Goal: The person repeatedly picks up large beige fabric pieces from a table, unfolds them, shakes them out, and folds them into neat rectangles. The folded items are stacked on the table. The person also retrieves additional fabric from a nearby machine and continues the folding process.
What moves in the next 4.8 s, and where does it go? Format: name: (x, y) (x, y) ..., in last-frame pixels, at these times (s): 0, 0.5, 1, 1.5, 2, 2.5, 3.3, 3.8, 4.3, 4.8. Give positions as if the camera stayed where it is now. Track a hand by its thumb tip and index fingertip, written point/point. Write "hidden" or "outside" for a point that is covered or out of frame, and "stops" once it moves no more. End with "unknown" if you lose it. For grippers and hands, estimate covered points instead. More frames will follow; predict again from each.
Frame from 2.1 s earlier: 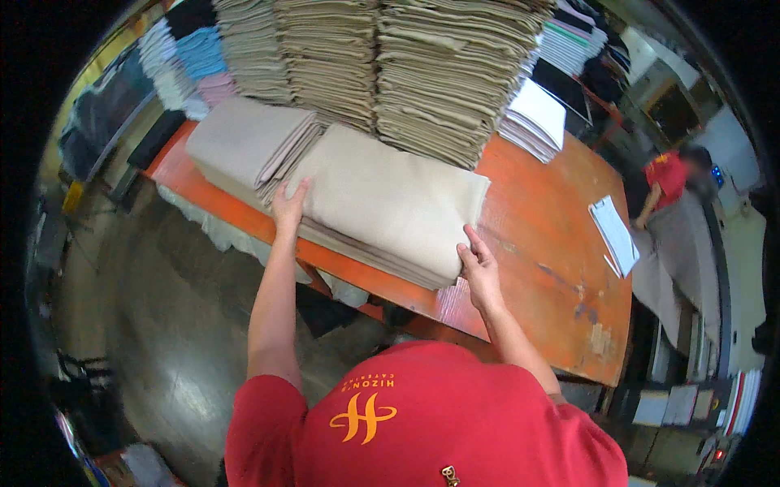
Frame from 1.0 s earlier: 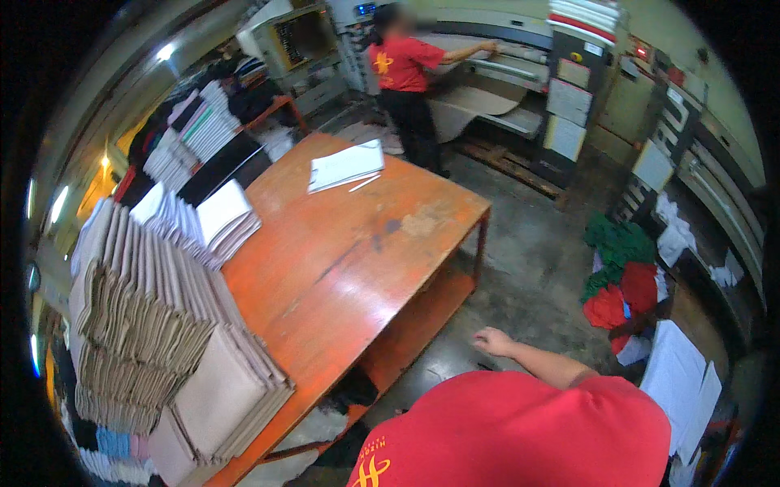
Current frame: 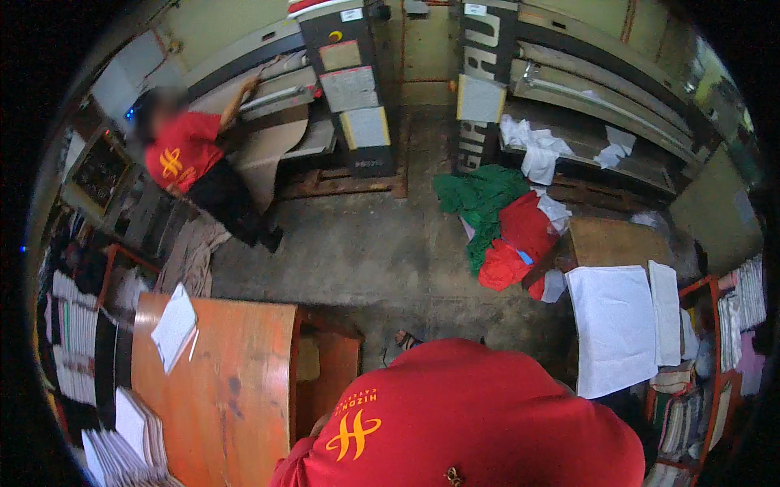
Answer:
large beige tablecloth: (268, 149) (268, 149) (268, 149) (268, 149) (268, 149) (268, 149) (268, 149) (256, 175) stops
left hand: (365, 382)/(366, 387) (353, 317)/(356, 322) (338, 317)/(340, 320) (312, 278)/(315, 278) (308, 283)/(309, 285) (275, 268)/(280, 269) (290, 252)/(295, 256) (271, 207)/(274, 211) (266, 197)/(268, 200) (261, 214)/(264, 218)
right hand: (510, 361)/(509, 365) (456, 267)/(454, 271) (428, 233)/(430, 237) (381, 189)/(383, 193) (363, 206)/(364, 209) (324, 188)/(325, 189) (318, 165)/(319, 171) (312, 174)/(314, 179) (313, 169)/(315, 175) (320, 167)/(322, 173)

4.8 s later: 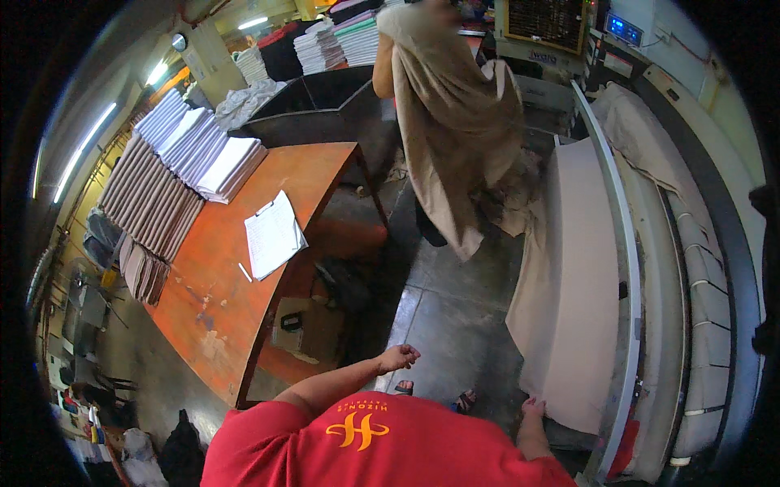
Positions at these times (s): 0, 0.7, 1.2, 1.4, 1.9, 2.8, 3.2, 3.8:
large beige tablecloth: (570, 292) (571, 292) (569, 261) (556, 256) (549, 255) (561, 283) (563, 284) (557, 294)
left hand: (418, 356)/(419, 357) (426, 368)/(428, 368) (517, 368)/(512, 335) (521, 350)/(521, 332) (548, 293)/(558, 298) (501, 355)/(502, 308) (493, 308)/(500, 307) (488, 375)/(508, 391)
right hand: (548, 401)/(539, 400) (531, 377)/(535, 373) (556, 356)/(554, 342) (576, 370)/(569, 350) (520, 364)/(542, 341) (541, 341)/(545, 315) (578, 392)/(583, 376) (512, 314)/(516, 313)

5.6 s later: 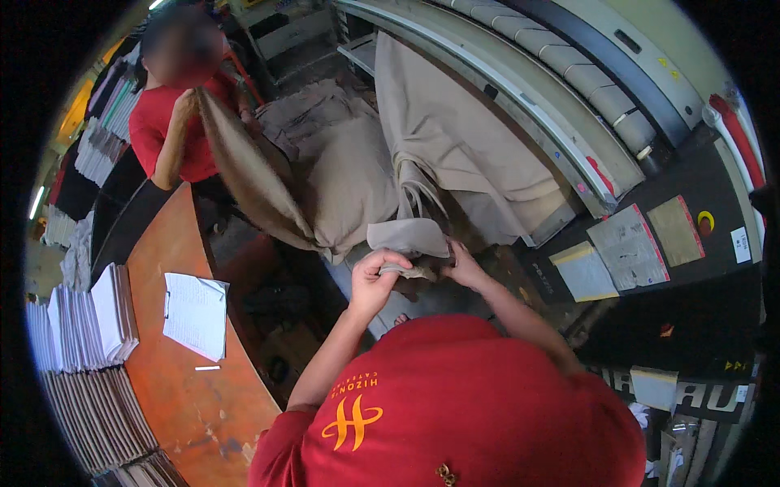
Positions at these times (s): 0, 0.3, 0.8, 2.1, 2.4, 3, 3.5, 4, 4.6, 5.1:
large beige tablecloth: (445, 170) (448, 178) (480, 222) (429, 218) (431, 201) (438, 209) (465, 229) (443, 244) (444, 248) (454, 255)
left hand: (393, 272)/(405, 263) (384, 275)/(393, 268) (446, 328)/(446, 308) (422, 326)/(408, 278) (395, 285)/(409, 284) (370, 159)/(383, 152) (525, 327)/(539, 313) (469, 308)/(480, 299) (481, 356)/(485, 345) (512, 377)/(516, 367)
right hand: (439, 264)/(442, 239) (462, 241)/(462, 238) (464, 346)/(465, 340) (423, 330)/(421, 322) (425, 342)/(426, 336) (432, 376)/(433, 371) (458, 387)/(453, 380) (509, 362)/(511, 354) (500, 362)/(500, 358) (523, 365)/(541, 352)

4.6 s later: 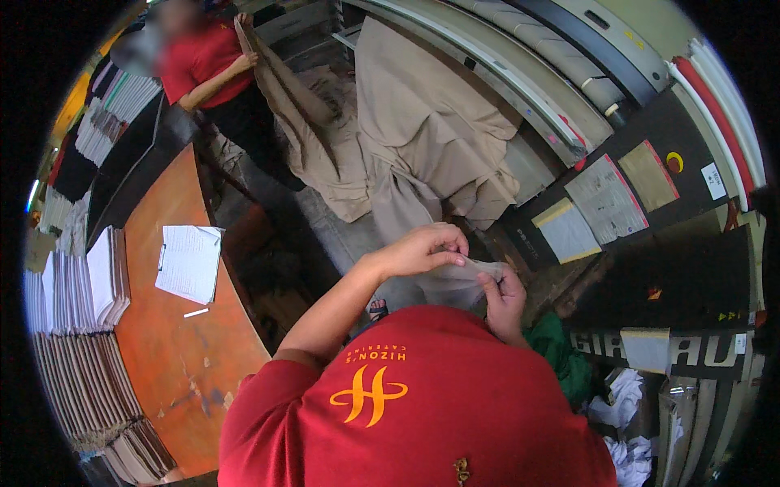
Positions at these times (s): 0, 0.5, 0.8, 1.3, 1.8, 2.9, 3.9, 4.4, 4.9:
large beige tablecloth: (420, 164) (429, 163) (429, 161) (366, 176) (354, 177) (473, 188) (493, 207) (487, 208) (459, 217)
left hand: (461, 264)/(464, 255) (491, 277)/(495, 270) (503, 279)/(509, 271) (463, 267)/(465, 253) (418, 252)/(411, 245) (550, 310)/(553, 304) (504, 225)/(502, 218) (503, 257)/(501, 251) (488, 290)/(486, 283)
right hand: (480, 276)/(480, 272) (503, 275)/(519, 261) (517, 286)/(521, 272) (497, 251)/(493, 244) (467, 227)/(466, 222) (605, 339)/(605, 330) (564, 312)/(564, 298) (533, 324)/(524, 313) (505, 311)/(499, 302)

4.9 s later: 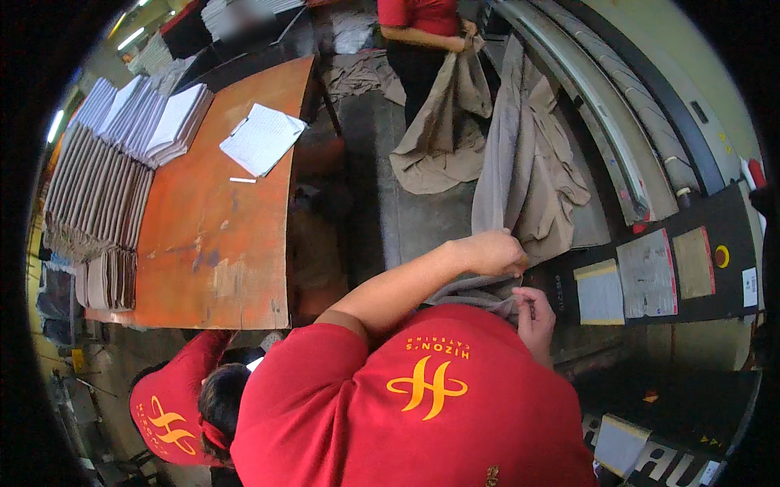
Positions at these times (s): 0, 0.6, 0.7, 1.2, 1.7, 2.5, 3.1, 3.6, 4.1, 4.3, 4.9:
large beige tablecloth: (518, 195) (492, 219) (495, 248) (530, 326) (529, 341) (503, 431) (488, 395) (435, 360) (369, 434) (376, 431) (438, 358)
left hand: (514, 276)/(515, 271) (514, 282)/(513, 269) (508, 266)/(509, 252) (509, 301)/(505, 297) (549, 344)/(545, 335) (365, 407)/(351, 406) (393, 345)/(378, 325) (318, 355)/(322, 353) (377, 403)/(366, 394) (377, 404)/(370, 394) (364, 400)/(364, 402)
right hand: (521, 300)/(520, 287) (555, 325)/(556, 315) (600, 366)/(607, 349) unknown

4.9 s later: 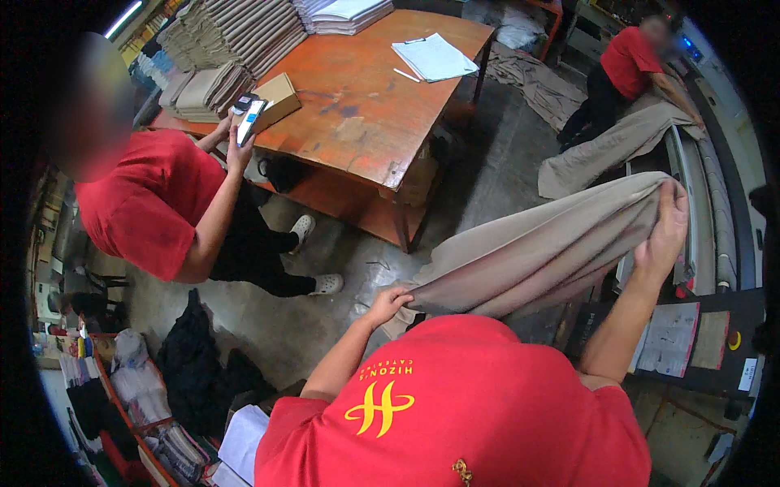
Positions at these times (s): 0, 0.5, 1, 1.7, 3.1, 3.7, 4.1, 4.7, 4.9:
large beige tablecloth: (536, 253) (469, 279) (473, 280) (514, 294) (458, 199) (368, 196) (310, 201) (316, 219) (409, 201)
left hand: (412, 296)/(409, 299) (474, 290)/(469, 279) (434, 226)/(438, 227) (510, 254)/(509, 263) unknown
right hand: (665, 186)/(661, 183) (469, 295)/(469, 283) (522, 275)/(522, 272) (512, 254)/(512, 248) (540, 263)/(539, 256) (521, 253)/(515, 243) (487, 243)/(483, 238) (481, 213)/(479, 212) (545, 154)/(537, 154)

